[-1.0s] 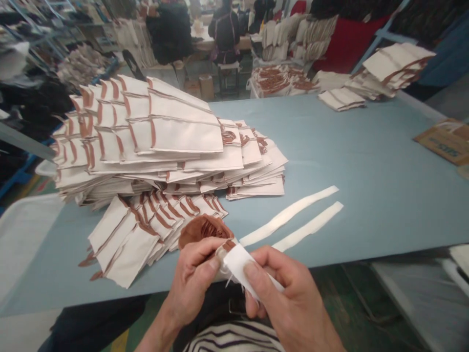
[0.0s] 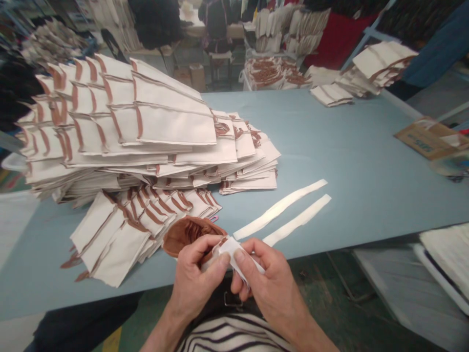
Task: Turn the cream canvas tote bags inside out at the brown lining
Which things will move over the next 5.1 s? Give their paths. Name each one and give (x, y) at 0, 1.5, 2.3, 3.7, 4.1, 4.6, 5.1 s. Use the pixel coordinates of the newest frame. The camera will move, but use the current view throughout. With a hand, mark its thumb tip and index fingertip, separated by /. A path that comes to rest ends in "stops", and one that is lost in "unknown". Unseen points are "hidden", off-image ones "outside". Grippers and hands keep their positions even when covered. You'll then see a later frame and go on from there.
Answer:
cream canvas tote bag with brown lining: (199, 249) (202, 239) (198, 248) (212, 259) (214, 257) (215, 251) (219, 246)
white fabric strip: (236, 255) (232, 257) (226, 269) (226, 294) (234, 298) (232, 290) (230, 276)
left hand: (226, 253)/(230, 249) (218, 244)/(220, 257) (216, 251)/(215, 262) (217, 254)/(207, 271) (210, 266)/(210, 270) (216, 253)/(207, 270) (220, 237)/(206, 258)
right hand: (231, 246)/(236, 269) (221, 257)/(226, 279) (224, 278)/(233, 284) (226, 256)/(224, 253) (236, 253)/(241, 256) (232, 249)/(236, 255) (234, 243)/(231, 247)

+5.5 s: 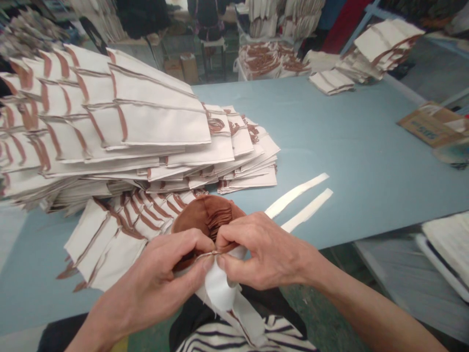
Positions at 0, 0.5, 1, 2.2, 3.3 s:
cream canvas tote bag with brown lining: (216, 259) (216, 260) (226, 267) (226, 328) outside
white fabric strip: (226, 295) (223, 293) (226, 307) outside hidden
left hand: (206, 252)/(210, 267) (203, 262)/(214, 262) (212, 267)/(225, 265) (220, 322)/(205, 313) unknown
right hand: (225, 258)/(230, 261) (224, 259)/(230, 263) (220, 252)/(234, 271) outside outside

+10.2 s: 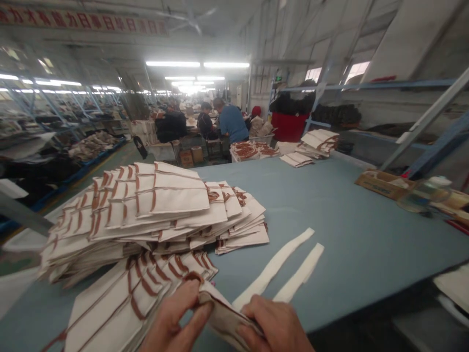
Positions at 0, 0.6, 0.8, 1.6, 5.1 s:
cream canvas tote bag with brown lining: (218, 308) (225, 336) (225, 340) (223, 351) (202, 327)
left hand: (213, 303)/(209, 323) (227, 345)/outside outside outside unknown
right hand: (245, 328)/(247, 334) outside outside outside outside

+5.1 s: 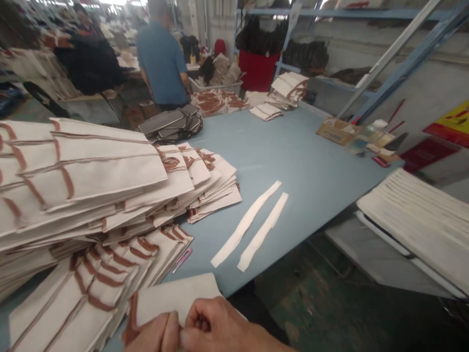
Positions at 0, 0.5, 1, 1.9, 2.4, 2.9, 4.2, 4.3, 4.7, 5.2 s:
cream canvas tote bag with brown lining: (174, 305) hidden hidden (189, 294) (190, 296) (190, 296) (175, 322) (177, 328) (181, 334) (184, 331)
white fabric strip: (245, 221) (245, 221) (245, 221) (246, 223) (247, 221) hidden (187, 248) (188, 251) (179, 267) (180, 260)
right hand: (185, 337)/(190, 336) (215, 270)/(220, 263) (218, 262)/(220, 257) (237, 238)/(236, 237) (268, 195)/(266, 196) unknown

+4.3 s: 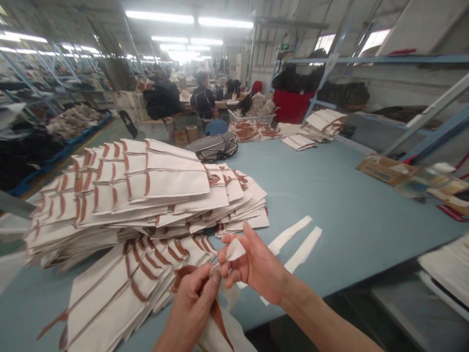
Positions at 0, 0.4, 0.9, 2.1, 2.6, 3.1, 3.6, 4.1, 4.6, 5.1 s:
cream canvas tote bag with brown lining: (218, 323) (221, 331) (224, 329) outside outside (236, 337) (240, 346) outside outside (197, 340)
white fabric strip: (233, 254) (229, 266) (231, 261) (226, 288) (234, 276) (233, 279) (231, 282) (227, 293) (215, 307) (222, 274)
left hand: (222, 271)/(227, 287) (223, 286)/(231, 295) (223, 281)/(221, 274) (227, 295)/(217, 313) (217, 295)/(207, 324) (226, 289)/(230, 295) (223, 291)/(231, 289) (219, 301)/(230, 301) (217, 302)/(212, 325) (163, 314)/(163, 334)
right hand: (241, 223)/(222, 243) (229, 264)/(223, 265) (233, 253)/(225, 270) (223, 297)/(228, 296) (240, 265)/(247, 282) (227, 276)/(232, 297) (230, 279)/(225, 303) (226, 296)/(222, 311) (221, 312)/(225, 326) (264, 241)/(265, 255)

